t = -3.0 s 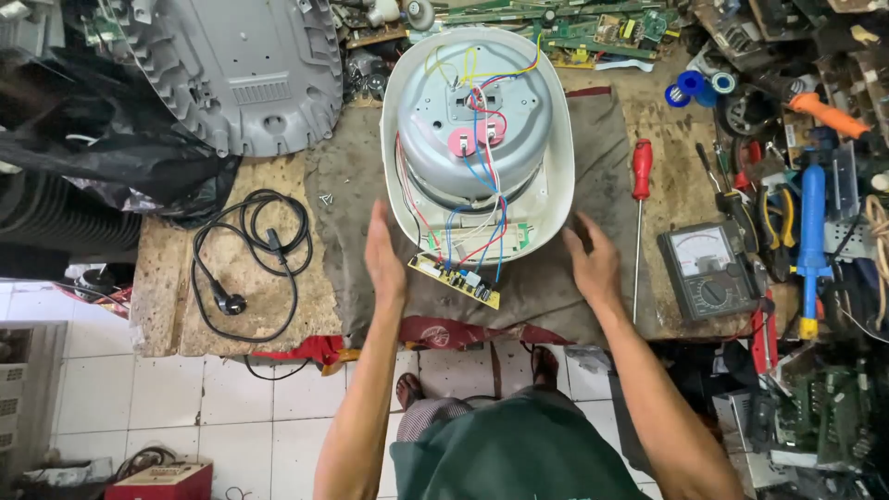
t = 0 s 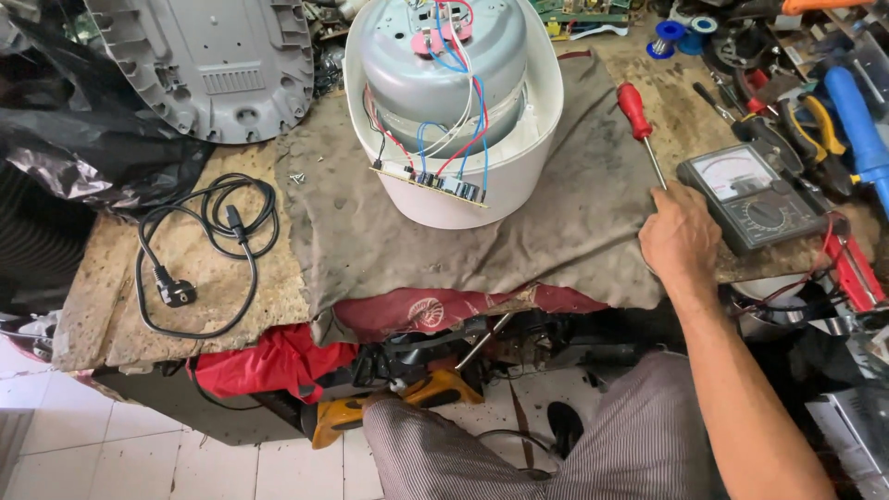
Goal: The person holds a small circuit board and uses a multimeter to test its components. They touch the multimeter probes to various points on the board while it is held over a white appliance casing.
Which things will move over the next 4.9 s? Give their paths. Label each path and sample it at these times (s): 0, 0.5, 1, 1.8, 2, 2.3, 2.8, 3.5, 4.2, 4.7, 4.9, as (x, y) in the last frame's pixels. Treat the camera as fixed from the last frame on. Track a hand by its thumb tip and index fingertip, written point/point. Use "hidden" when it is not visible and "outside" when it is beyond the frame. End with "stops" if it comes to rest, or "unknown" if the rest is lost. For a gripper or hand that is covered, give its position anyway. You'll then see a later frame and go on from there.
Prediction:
small yellow and green circuit board: (429, 185) (429, 185) (432, 192) (452, 142) (454, 146) (457, 157) (451, 158) stops
right hand: (660, 213)/(653, 191) (669, 211)/(661, 192) (505, 186)/(498, 214) (501, 180)/(503, 156) (507, 180)/(508, 155) (509, 186)/(508, 164) (501, 191)/(504, 170) (485, 200)/(493, 181) stops

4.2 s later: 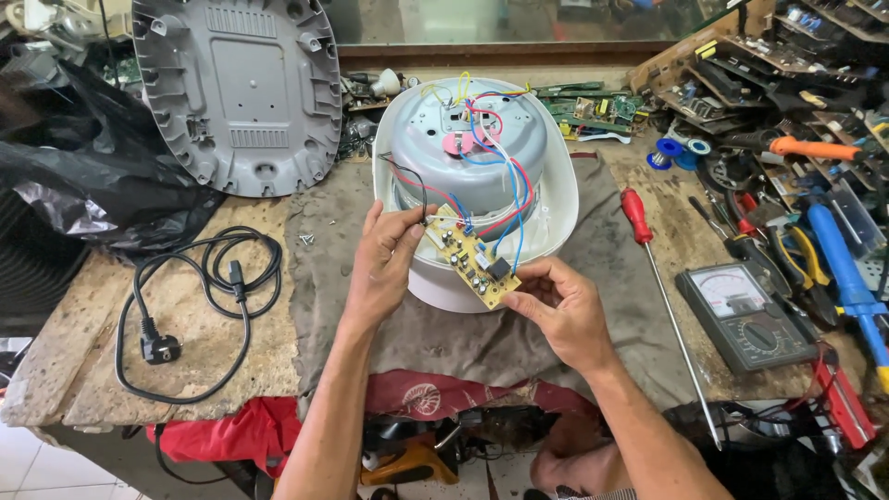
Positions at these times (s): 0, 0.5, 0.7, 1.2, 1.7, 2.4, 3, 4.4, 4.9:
left hand: (422, 225)/(434, 206) (421, 224)/(433, 207) (422, 225)/(434, 207) (420, 226)/(432, 209) (418, 239)/(425, 222) (428, 271)/(428, 245) (431, 276)/(420, 255) stops
right hand: (504, 297)/(511, 277) (504, 296)/(511, 277) (504, 296)/(513, 277) (504, 298)/(513, 277) (499, 306)/(527, 262) (512, 299)/(520, 250) (521, 295)/(533, 251) (524, 290)/(534, 248) (522, 289)/(535, 244)

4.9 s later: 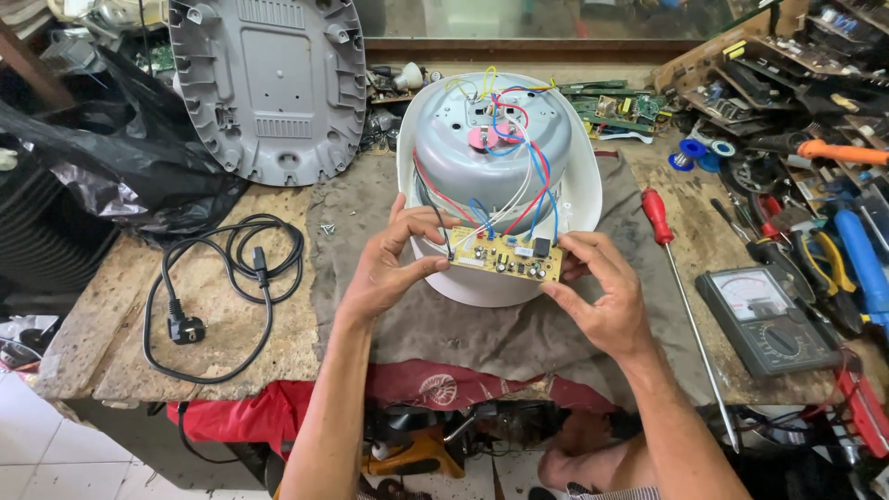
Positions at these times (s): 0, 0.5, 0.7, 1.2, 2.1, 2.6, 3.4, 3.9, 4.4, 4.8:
small yellow and green circuit board: (504, 256) (516, 244) (520, 237) (513, 241) (518, 242) (518, 241) (520, 235) (528, 223) stops
left hand: (454, 263)/(441, 246) (472, 264)/(451, 237) (478, 259)/(450, 237) (477, 266)/(448, 238) (476, 263)/(488, 240) (475, 262)/(497, 236) (470, 237)/(467, 195) (483, 220)/(478, 183) (487, 225)/(479, 185) (487, 225)/(485, 191)
right hand: (545, 282)/(560, 237) (569, 252)/(573, 216) (573, 240)/(571, 207) (574, 237)/(564, 208) (574, 238)/(565, 213) (573, 239)/(565, 214) (579, 252)/(596, 215) (576, 249)/(595, 220) (573, 251)/(587, 235) (571, 249)/(587, 233)

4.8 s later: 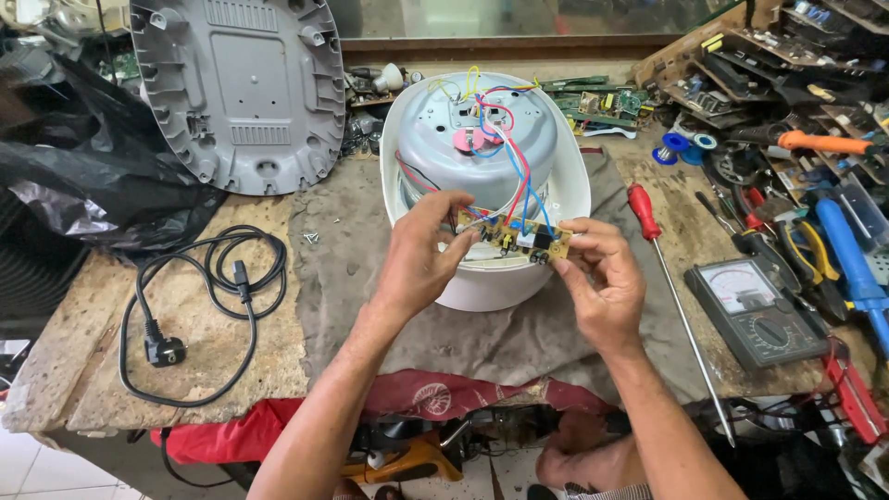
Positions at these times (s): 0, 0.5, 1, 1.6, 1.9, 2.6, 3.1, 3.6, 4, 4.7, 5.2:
left hand: (473, 234)/(469, 199) (474, 236)/(470, 203) (477, 237)/(471, 207) (474, 242)/(471, 206) (469, 243)/(469, 204) (481, 234)/(466, 208) (488, 243)/(469, 208) (499, 238)/(470, 211) (506, 257)/(474, 199) (471, 249)/(458, 185) (473, 241)/(456, 210)
right hand: (561, 255)/(575, 238) (565, 257)/(579, 227) (561, 261)/(576, 225) (561, 262)/(576, 225) (568, 257)/(581, 221) (570, 256)/(579, 218) (570, 257)/(578, 221) (569, 257)/(577, 221) (570, 255)/(573, 224) (583, 248)/(577, 224) (592, 243)/(576, 232)

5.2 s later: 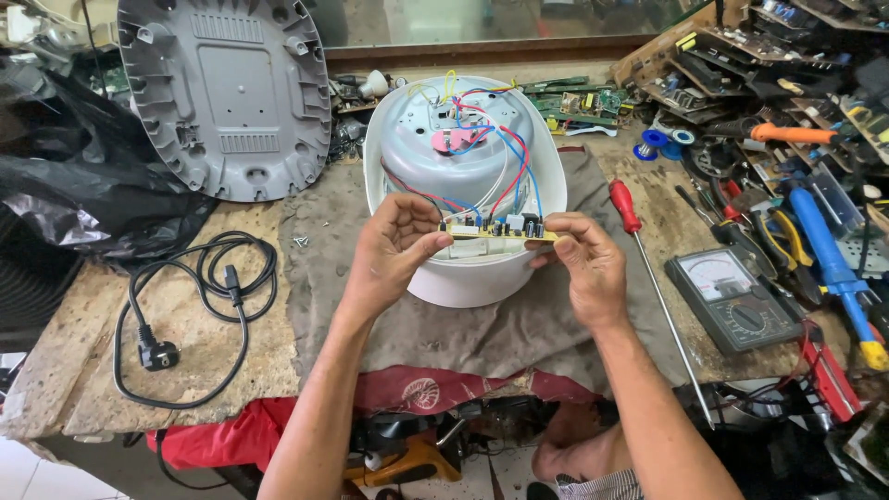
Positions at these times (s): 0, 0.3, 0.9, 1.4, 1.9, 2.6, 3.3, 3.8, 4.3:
small yellow and green circuit board: (499, 232) (495, 233) (472, 244) (472, 246) (475, 238) (468, 239) (477, 251) (477, 266) (474, 276)
left hand: (449, 237)/(433, 207) (441, 221)/(431, 228) (417, 230)/(421, 234) (411, 235)/(423, 228) (418, 228)/(427, 224) (410, 236)/(424, 231) (418, 239)/(431, 232) (429, 262)/(409, 225) (426, 269)/(420, 246)
right hand: (564, 235)/(551, 225) (560, 226)/(545, 237) (529, 229)/(523, 213) (532, 240)/(527, 211) (535, 235)/(526, 211) (526, 248)/(520, 205) (505, 287)/(515, 211) (508, 292)/(523, 221) (505, 297)/(509, 258)

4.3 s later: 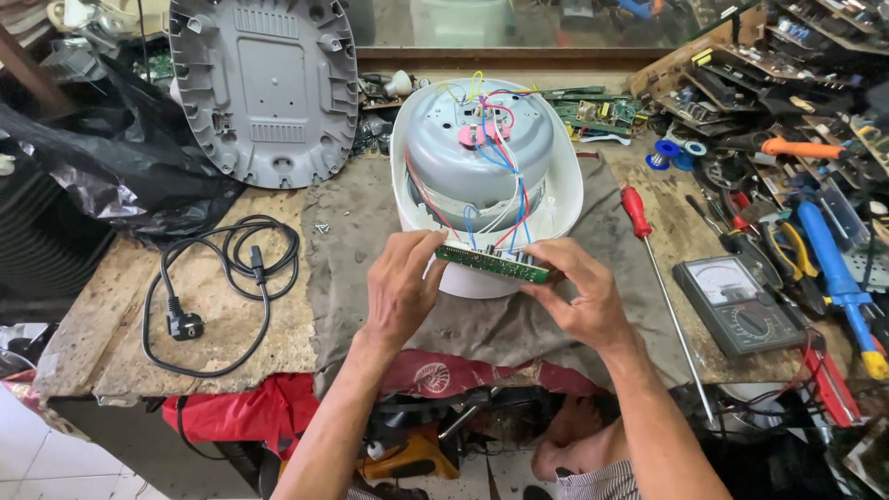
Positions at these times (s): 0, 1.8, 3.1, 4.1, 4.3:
small yellow and green circuit board: (493, 262) (507, 232) stops
analog multimeter: (738, 304) (738, 304) (739, 301) (631, 287) (631, 287)
red and black multimeter leads: (792, 383) (792, 383) (792, 383) (720, 337) (734, 371)
left hand: (448, 255)/(445, 231) (476, 258)/(455, 212) stops
right hand: (522, 283)/(528, 246) outside (711, 334)/(787, 293) (703, 318)/(712, 309) (761, 382)/(761, 393)

